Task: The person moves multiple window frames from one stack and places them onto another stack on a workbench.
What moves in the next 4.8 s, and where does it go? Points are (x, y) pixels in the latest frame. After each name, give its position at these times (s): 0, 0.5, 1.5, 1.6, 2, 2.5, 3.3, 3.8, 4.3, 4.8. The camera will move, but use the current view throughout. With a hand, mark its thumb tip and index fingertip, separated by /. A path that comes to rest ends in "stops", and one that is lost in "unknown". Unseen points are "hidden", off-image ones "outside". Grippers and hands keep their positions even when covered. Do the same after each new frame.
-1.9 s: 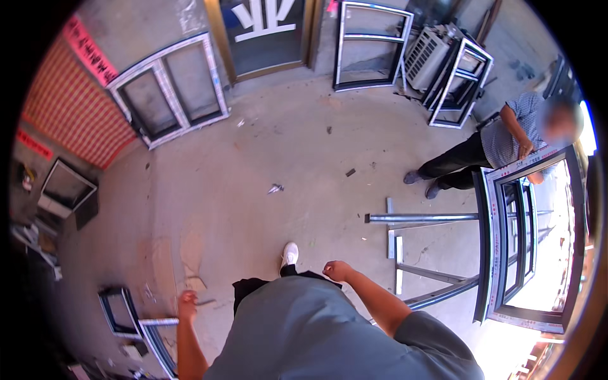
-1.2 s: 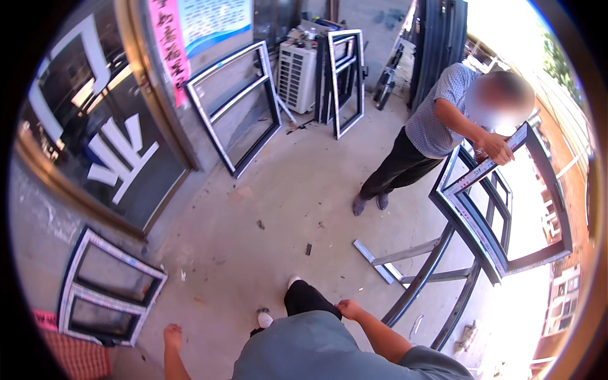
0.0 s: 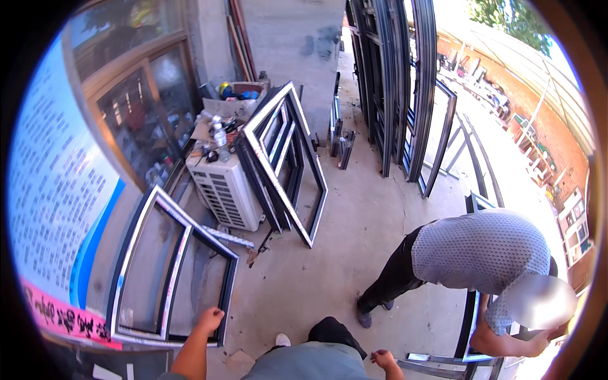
dark window sash frame with white printed tape: (288, 163) (288, 163) (288, 163) (288, 163) (277, 164) (295, 168) (306, 166) (244, 194) (165, 311) outside
left hand: (223, 315)/(220, 316) (281, 221)/(279, 218) (253, 132)/(243, 127) (252, 133)/(242, 130) (257, 134)/(244, 132) (299, 128)/(287, 127) (296, 283)/(299, 289) (320, 339)/(323, 343) outside (360, 369)/(363, 365)
right hand: (369, 353)/(369, 357) (349, 260)/(353, 266) (309, 145)/(311, 148) (306, 140)/(308, 143) (315, 139)/(316, 142) (321, 105)/(304, 113) (331, 77)/(308, 82) (304, 78)/(265, 73) (143, 255)/(98, 244) unknown

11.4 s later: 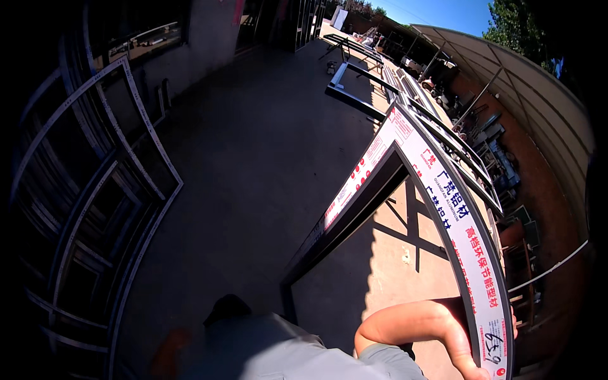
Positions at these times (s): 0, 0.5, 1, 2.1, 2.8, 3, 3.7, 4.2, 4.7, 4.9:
dark window sash frame with white printed tape: hidden hidden (304, 44) (302, 23) (303, 18) (304, 19) (311, 20) (316, 22) stops
left hand: (192, 335)/(189, 331) (191, 217)/(188, 219) (193, 165)/(193, 167) (238, 71)/(235, 73) (247, 47)/(245, 49) (255, 41)/(254, 42) (259, 47)/(257, 48) (275, 35)/(274, 36) (286, 35)/(284, 36) (287, 34)/(286, 35)

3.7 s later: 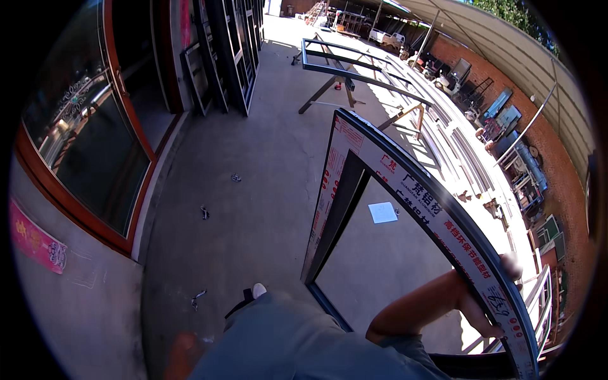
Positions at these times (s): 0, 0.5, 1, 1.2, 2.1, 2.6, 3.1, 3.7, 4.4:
dark window sash frame with white printed tape: (409, 261) (360, 129) (336, 77) (326, 70) (322, 66) (326, 60) (332, 67) stops
left hand: (197, 342)/(194, 340) (194, 219)/(192, 221) (224, 169)/(220, 173) (223, 146)/(220, 149) (288, 45)/(290, 45) (310, 52)/(316, 54) (317, 57)/(322, 59) (321, 61)/(327, 62) (328, 61)/(334, 62)
right hand: (498, 343)/(527, 306) (441, 148)/(440, 114) (385, 70)/(383, 56) (367, 60)/(366, 49) (353, 66)/(349, 60) (345, 71)/(348, 67) (349, 83)/(354, 77) (350, 91)/(355, 83) (350, 88)/(356, 83)

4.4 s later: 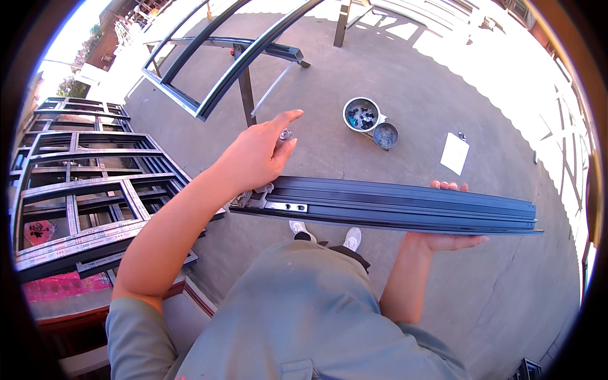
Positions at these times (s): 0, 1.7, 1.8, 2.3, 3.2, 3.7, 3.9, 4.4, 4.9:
dark window sash frame with white printed tape: (380, 207) (384, 201) (385, 200) (352, 202) (195, 179) (186, 188) (187, 190) (201, 190) (213, 189)
left hand: (288, 146)/(294, 117) (307, 283)/(314, 259) (334, 277)/(340, 244) (368, 231)/(378, 199) (159, 169)/(183, 152) (145, 181)/(164, 163) (148, 187)/(172, 167) (235, 209)/(239, 192) (216, 198)/(218, 192)
right hand: (483, 246)/(469, 187) (505, 226)/(482, 175) (505, 224)/(481, 175) (483, 224)/(456, 167) (280, 272)/(253, 197) (241, 141)/(260, 136) (239, 150)/(254, 152) (254, 187)/(265, 190) (271, 194)/(285, 196)

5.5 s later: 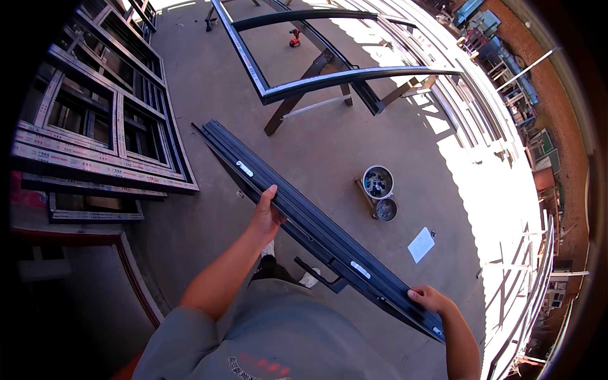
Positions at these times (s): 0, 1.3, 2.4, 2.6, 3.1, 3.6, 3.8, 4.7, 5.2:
dark window sash frame with white printed tape: (313, 239) (360, 263) (348, 209) (329, 201) (317, 205) (326, 237) (319, 247) (352, 281) (361, 288)
left hand: (273, 187)/(285, 191) (291, 223)/(307, 228) (287, 198)/(283, 168) (267, 186)/(265, 167) (196, 182)/(192, 148) (329, 258)/(330, 198) (321, 270)/(320, 209) (309, 290)/(316, 238) (306, 290)/(313, 242)
right hand: (409, 291)/(409, 299) (453, 287)/(470, 297) (417, 183)/(423, 171) (382, 231)/(399, 190) (343, 229)/(365, 197) (373, 263)/(381, 228) (412, 287)/(411, 254) (413, 290)/(417, 260) (425, 274)/(436, 244)

